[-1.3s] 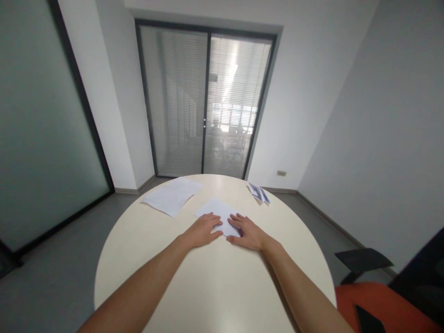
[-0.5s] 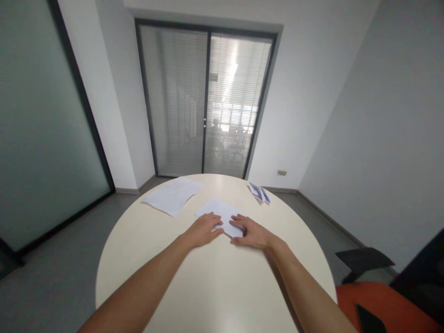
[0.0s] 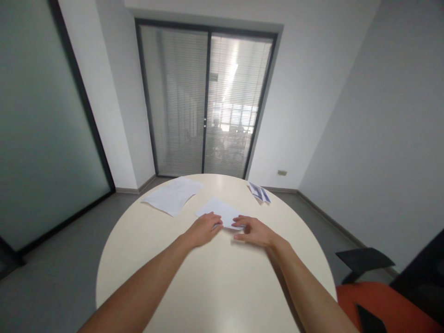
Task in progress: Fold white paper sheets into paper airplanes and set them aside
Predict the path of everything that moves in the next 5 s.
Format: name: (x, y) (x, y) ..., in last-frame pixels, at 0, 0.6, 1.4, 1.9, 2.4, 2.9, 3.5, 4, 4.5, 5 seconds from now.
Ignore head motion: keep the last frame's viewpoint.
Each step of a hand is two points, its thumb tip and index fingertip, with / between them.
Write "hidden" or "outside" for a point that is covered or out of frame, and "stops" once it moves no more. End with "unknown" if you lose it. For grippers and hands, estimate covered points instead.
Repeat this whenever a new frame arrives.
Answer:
left hand: (222, 226)/(223, 225) (220, 224)/(222, 226) (219, 224)/(220, 221) (218, 224)/(224, 223) (220, 225)/(224, 224) (222, 233)/(227, 226) (224, 236)/(230, 229) (227, 239)/(233, 231) stops
right hand: (235, 239)/(232, 227) (238, 222)/(241, 231) (237, 217)/(239, 224) (237, 218)/(234, 215) (238, 219)/(235, 218) (240, 220)/(236, 217) (237, 222)/(238, 213) (232, 228)/(228, 217) (238, 224)/(240, 215) (246, 218)/(245, 215)

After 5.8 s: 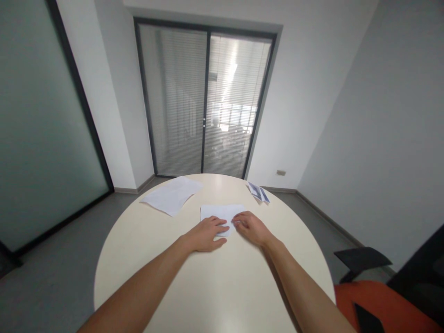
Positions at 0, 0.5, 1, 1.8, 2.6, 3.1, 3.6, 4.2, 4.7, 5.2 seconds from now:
left hand: (225, 241)/(231, 231) (224, 240)/(231, 232) (224, 240)/(231, 231) (221, 235)/(224, 233) (219, 231)/(220, 230) (219, 226)/(222, 213) (218, 228)/(219, 210) (218, 228)/(219, 214) (217, 227)/(219, 223) (221, 231)/(220, 222)
right hand: (237, 223)/(232, 222) (239, 223)/(235, 221) (236, 226)/(232, 221) (236, 229)/(231, 228) (236, 230)/(231, 230) (235, 233)/(229, 233) (232, 237)/(228, 234) (232, 237)/(228, 234) (232, 238)/(228, 234) (230, 239)/(224, 228)

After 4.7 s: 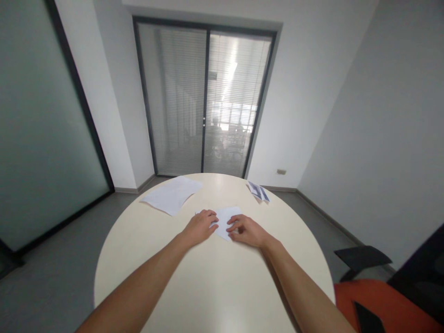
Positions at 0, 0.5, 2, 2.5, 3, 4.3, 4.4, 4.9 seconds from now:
left hand: (217, 226)/(219, 222) (221, 230)/(220, 221) (215, 222)/(210, 218) (223, 233)/(225, 230) (221, 230)/(222, 222) (223, 239)/(228, 230) (223, 240)/(228, 231) (224, 239)/(228, 234)
right hand: (232, 237)/(228, 233) (230, 238)/(224, 227) (229, 237)/(223, 226) (229, 233)/(224, 224) (229, 238)/(224, 224) (237, 223)/(234, 224) (237, 222)/(236, 223) (237, 221)/(237, 211)

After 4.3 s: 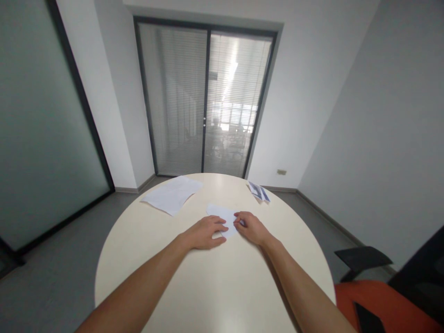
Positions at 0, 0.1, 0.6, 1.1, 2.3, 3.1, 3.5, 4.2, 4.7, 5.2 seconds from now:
left hand: (224, 240)/(229, 231) (224, 241)/(229, 231) (225, 239)/(228, 235) (222, 229)/(223, 226) (226, 243)/(227, 231) (226, 241)/(227, 226) (224, 236)/(226, 223) (222, 230)/(223, 228) (220, 225)/(216, 230) (217, 223)/(219, 221)
right hand: (238, 224)/(235, 225) (238, 222)/(237, 224) (238, 222)/(238, 212) (238, 223)/(237, 218) (232, 228)/(236, 235) (230, 236)/(227, 222) (230, 235)/(227, 222) (232, 231)/(229, 224) (235, 226)/(232, 227) (238, 222)/(234, 222)

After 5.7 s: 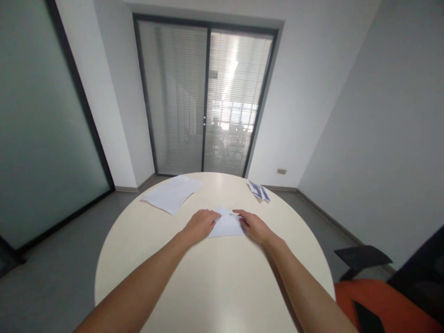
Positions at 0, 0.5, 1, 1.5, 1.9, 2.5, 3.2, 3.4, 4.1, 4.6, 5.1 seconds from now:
partly folded white paper sheet: (225, 223) (226, 223) (224, 221) (225, 221) (224, 221) (224, 219) (223, 215) (223, 215) (223, 214) (220, 213) (215, 215)
left hand: (214, 222)/(220, 219) (218, 225)/(226, 226) (223, 232)/(227, 219) (225, 234)/(222, 217) (225, 234)/(223, 217) (222, 229)/(221, 217) (219, 225)/(220, 221) (219, 227)/(221, 221) (213, 223)/(220, 220) (216, 222)/(222, 221) (225, 232)/(229, 223)
right hand: (242, 221)/(233, 212) (242, 222)/(232, 214) (223, 229)/(220, 215) (234, 223)/(232, 213) (225, 230)/(221, 216) (230, 230)/(229, 214) (234, 225)/(227, 217) (233, 225)/(226, 218) (238, 225)/(227, 222) (238, 226)/(226, 221) (236, 226)/(227, 226)

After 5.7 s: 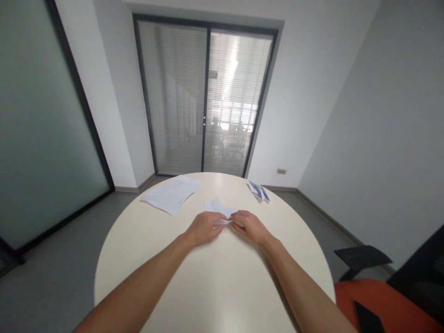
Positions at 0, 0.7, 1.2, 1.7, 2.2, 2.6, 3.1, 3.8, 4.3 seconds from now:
partly folded white paper sheet: (221, 213) (227, 212) (228, 215) (225, 210) (225, 222) (225, 222) (224, 221) stops
left hand: (222, 225)/(227, 221) (217, 215)/(221, 216) (217, 215)/(220, 217) (210, 205)/(212, 205) (209, 215)/(210, 212) (210, 220)/(213, 216) (218, 224)/(222, 216) (213, 221)/(215, 216) (207, 217)/(206, 214)
right hand: (232, 223)/(227, 224) (238, 222)/(230, 219) (237, 224)/(230, 219) (241, 212)/(239, 209) (243, 215)/(242, 202) (240, 218)/(235, 212) (224, 234)/(218, 219) (233, 225)/(226, 218) (232, 228)/(225, 223)

